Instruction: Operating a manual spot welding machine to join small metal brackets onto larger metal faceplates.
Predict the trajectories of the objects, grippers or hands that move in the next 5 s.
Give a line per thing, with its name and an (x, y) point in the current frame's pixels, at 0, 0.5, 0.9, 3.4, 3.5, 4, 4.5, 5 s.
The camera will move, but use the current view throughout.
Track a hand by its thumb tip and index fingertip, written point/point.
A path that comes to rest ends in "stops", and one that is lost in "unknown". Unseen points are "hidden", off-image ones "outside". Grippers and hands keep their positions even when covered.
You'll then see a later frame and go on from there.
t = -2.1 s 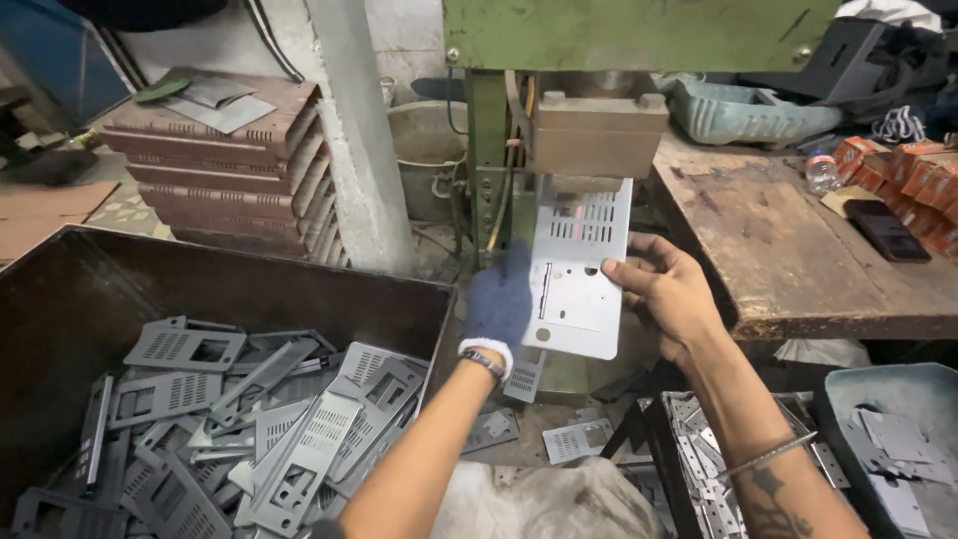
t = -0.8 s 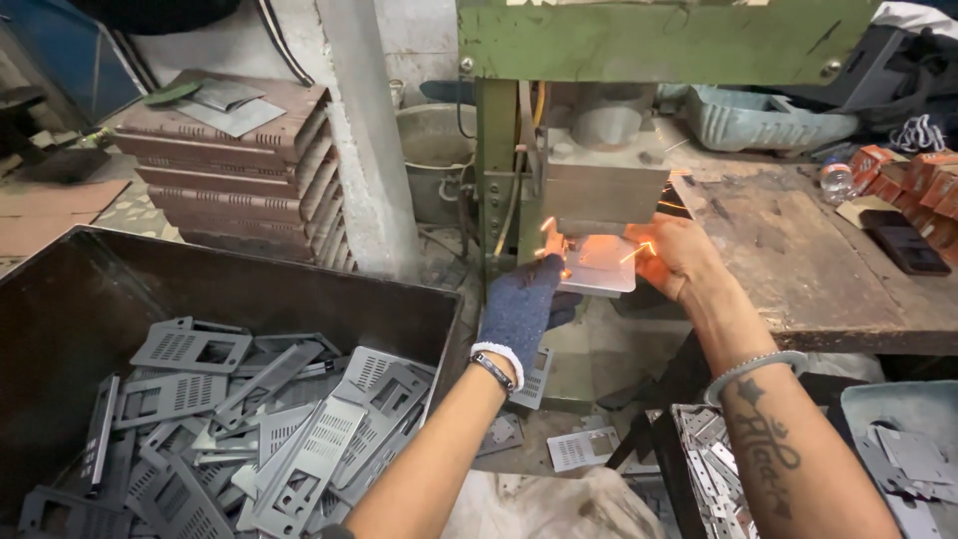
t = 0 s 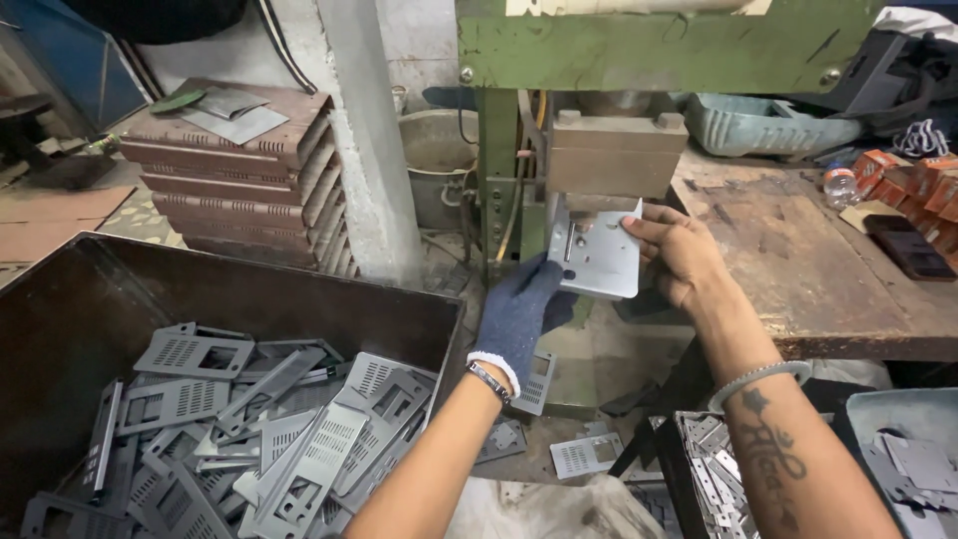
gray vented metal faceplate: (317, 472) (317, 472) (317, 472) (461, 329) (476, 333) (522, 353) (527, 356) (513, 354)
small metal hinge bracket: hidden hidden hidden (783, 437) (715, 396) (561, 388) (563, 391) (549, 384)
left hand: (553, 269)/(562, 261) (551, 265)/(561, 267) (550, 266)/(560, 264) (467, 361)/(471, 344) (486, 365)/(487, 344) (518, 394)/(524, 382) (522, 403)/(528, 384) (508, 393)/(510, 368)
right hand: (628, 219)/(625, 211) (630, 228)/(624, 219) (628, 226)/(624, 212) (779, 429)/(777, 419) (727, 407)/(725, 387) (569, 397)/(568, 377) (574, 402)/(570, 384) (589, 393)/(598, 373)

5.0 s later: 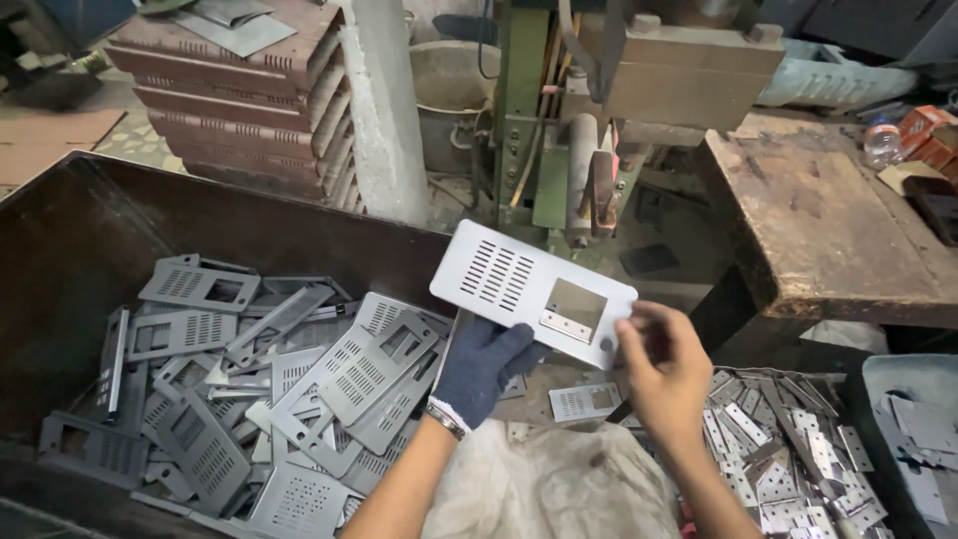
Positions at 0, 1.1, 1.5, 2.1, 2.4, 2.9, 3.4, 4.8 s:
gray vented metal faceplate: (533, 292) (526, 294) (526, 288) (532, 271) (571, 189) (573, 177) (572, 173) (590, 173)
small metal hinge bracket: (566, 325) (558, 325) (563, 316) (576, 299) (613, 215) (615, 193) (614, 193) (631, 192)
left hand: (524, 332)/(526, 308) (521, 326)/(524, 308) (515, 321)/(515, 301) (527, 308)/(528, 287) (563, 215)/(569, 220) (570, 188)/(567, 192) (567, 186)/(564, 187) (575, 182)/(570, 181)
right hand: (607, 336)/(617, 316) (598, 350)/(591, 334) (606, 337)/(596, 326) (628, 318)/(616, 311) (669, 229)/(667, 232) (669, 202)/(667, 202) (664, 201)/(664, 203) (681, 198)/(685, 207)

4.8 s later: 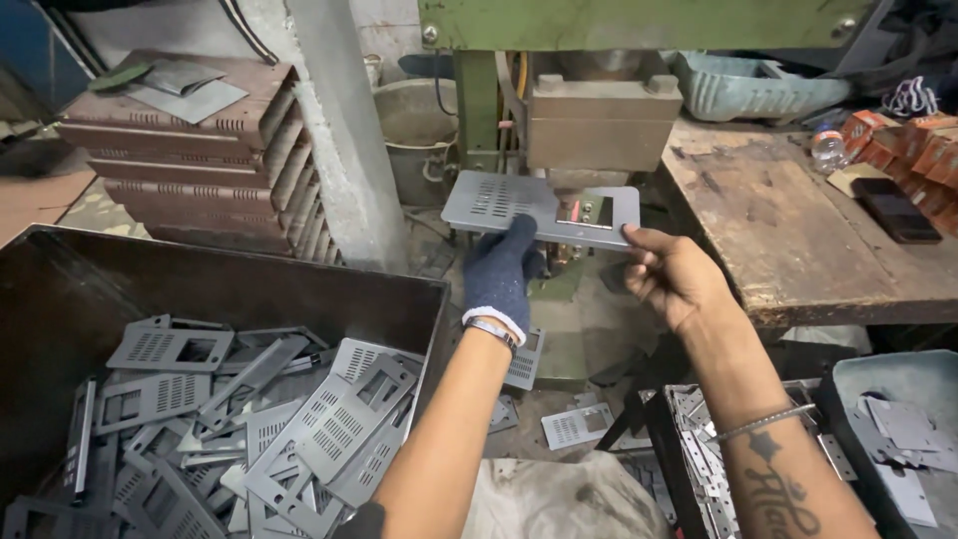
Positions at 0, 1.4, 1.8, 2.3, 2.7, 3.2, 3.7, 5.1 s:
gray vented metal faceplate: (542, 210) (518, 206) (518, 205) (510, 203) (516, 200) (516, 201) (512, 205) hidden
small metal hinge bracket: (584, 226) (554, 223) (554, 220) (548, 220) (551, 217) (549, 219) (548, 222) hidden
left hand: (526, 221)/(523, 220) (497, 217)/(495, 215) stops
right hand: (634, 228)/(639, 237) (601, 224)/(606, 230) (601, 225)/(607, 232) (601, 223)/(608, 234) (600, 224)/(605, 234) (598, 221)/(607, 233) (599, 222)/(600, 230) (879, 488)/(928, 493)

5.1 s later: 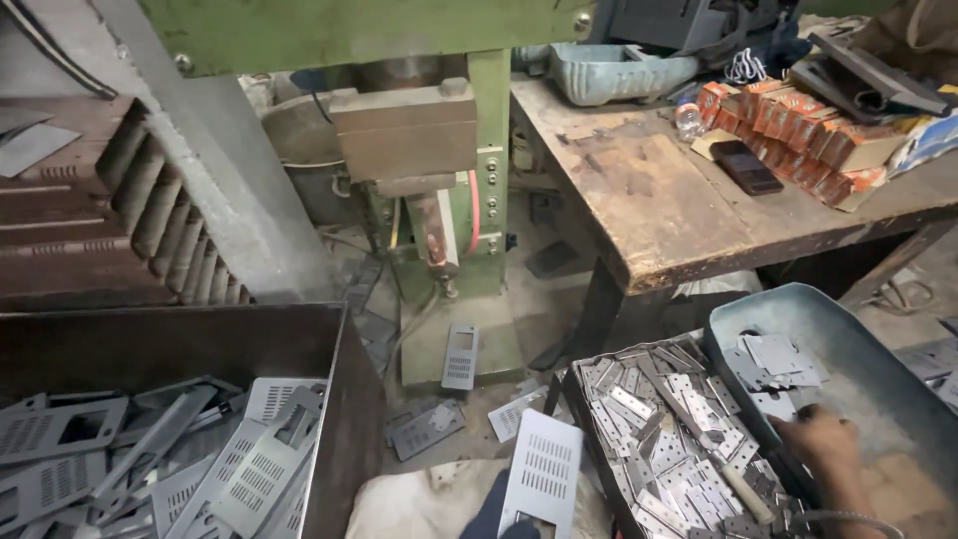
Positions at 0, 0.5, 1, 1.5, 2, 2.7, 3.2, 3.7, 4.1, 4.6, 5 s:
gray vented metal faceplate: hidden hidden hidden (479, 359) (484, 361) (479, 343) (480, 341) (478, 339) (475, 336) (483, 303) (449, 236)
small metal hinge bracket: hidden hidden hidden (460, 398) (455, 400) (442, 376) (443, 372) (440, 370) (437, 366) (447, 325) (417, 251)
small gray notched cover plate: hidden (812, 401) (621, 347) (495, 397) (487, 404) (473, 384) (474, 380) (470, 380) (468, 376) (479, 337) (452, 254)
right hand: (768, 419)/(806, 414) (784, 418)/(815, 411) (650, 357)/(656, 335) (511, 402)/(518, 380) (514, 380)/(534, 352) (504, 364)/(508, 352) (504, 361)/(509, 349) (501, 360)/(507, 345) (500, 358)/(506, 343) (514, 317)/(517, 308) (487, 229)/(481, 225)

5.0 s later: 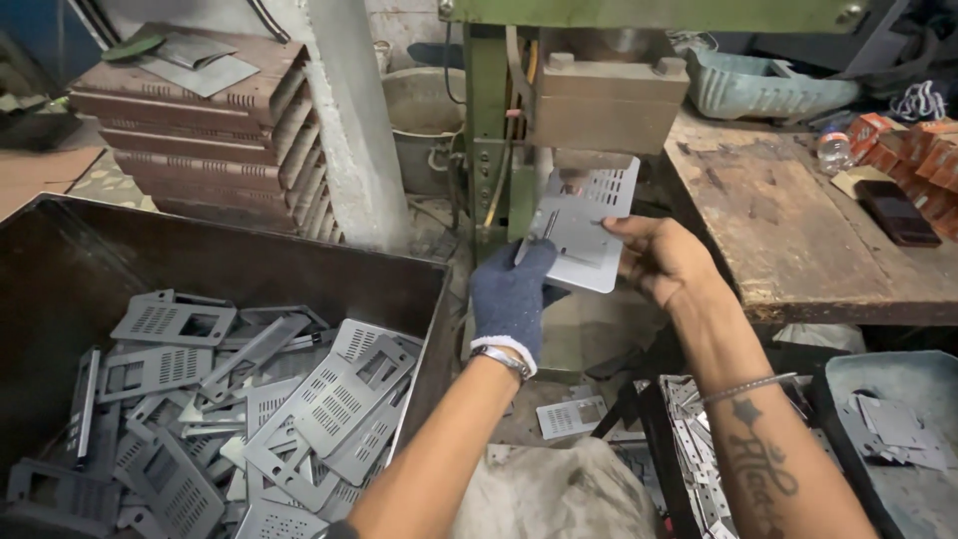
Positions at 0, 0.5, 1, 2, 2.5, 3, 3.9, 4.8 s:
gray vented metal faceplate: (581, 222) (579, 222) (584, 214) (582, 220) (586, 199) (589, 217) (634, 238) hidden
small metal hinge bracket: (545, 231) (547, 224) (549, 219) (550, 209) (551, 204) hidden hidden hidden
small gray notched cover plate: (579, 240) (582, 234) (582, 231) (585, 229) (586, 216) (595, 235) (614, 274) hidden
left hand: (547, 245)/(555, 243) (547, 235)/(553, 233) (547, 236)/(555, 232) (546, 232)/(554, 227) (542, 229)/(544, 212) (545, 221)/(548, 205) (545, 281)/(547, 256) (338, 447)/(323, 432)
right hand: (615, 222)/(607, 218) (611, 214)/(609, 211) (614, 212)/(609, 205) (617, 204)/(616, 200) (617, 195)/(617, 193) (628, 192)/(625, 194) (665, 261)/(653, 250) (737, 471)/(754, 450)

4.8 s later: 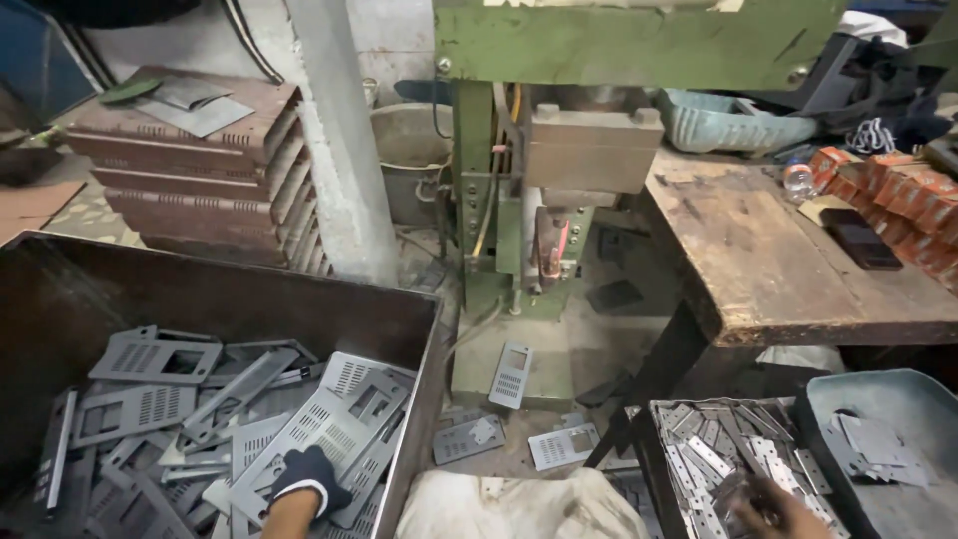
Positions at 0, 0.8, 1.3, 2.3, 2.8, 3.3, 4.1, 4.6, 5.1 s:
gray vented metal faceplate: (347, 427) (359, 418) (336, 383) (550, 351) (549, 335) (510, 319) (509, 316) (509, 241) (510, 232)
small metal hinge bracket: hidden (788, 474) (766, 478) (580, 338) (595, 340) (555, 337) (557, 334) (553, 252) (552, 239)
left hand: (327, 490)/(312, 474) (348, 448)/(307, 447) (305, 385)/(308, 391) (465, 357)/(482, 352) (435, 321)/(458, 311) (511, 344)/(514, 327) (502, 340)/(507, 325) (502, 251)/(507, 245) (508, 238)/(503, 232)
right hand: (734, 500)/(749, 478) (764, 504)/(780, 497) (776, 494)/(769, 490) (584, 364)/(597, 336) (625, 357)/(619, 347) (590, 358)/(580, 346) (606, 355)/(599, 349) (599, 262)/(597, 268) (597, 244)/(592, 250)

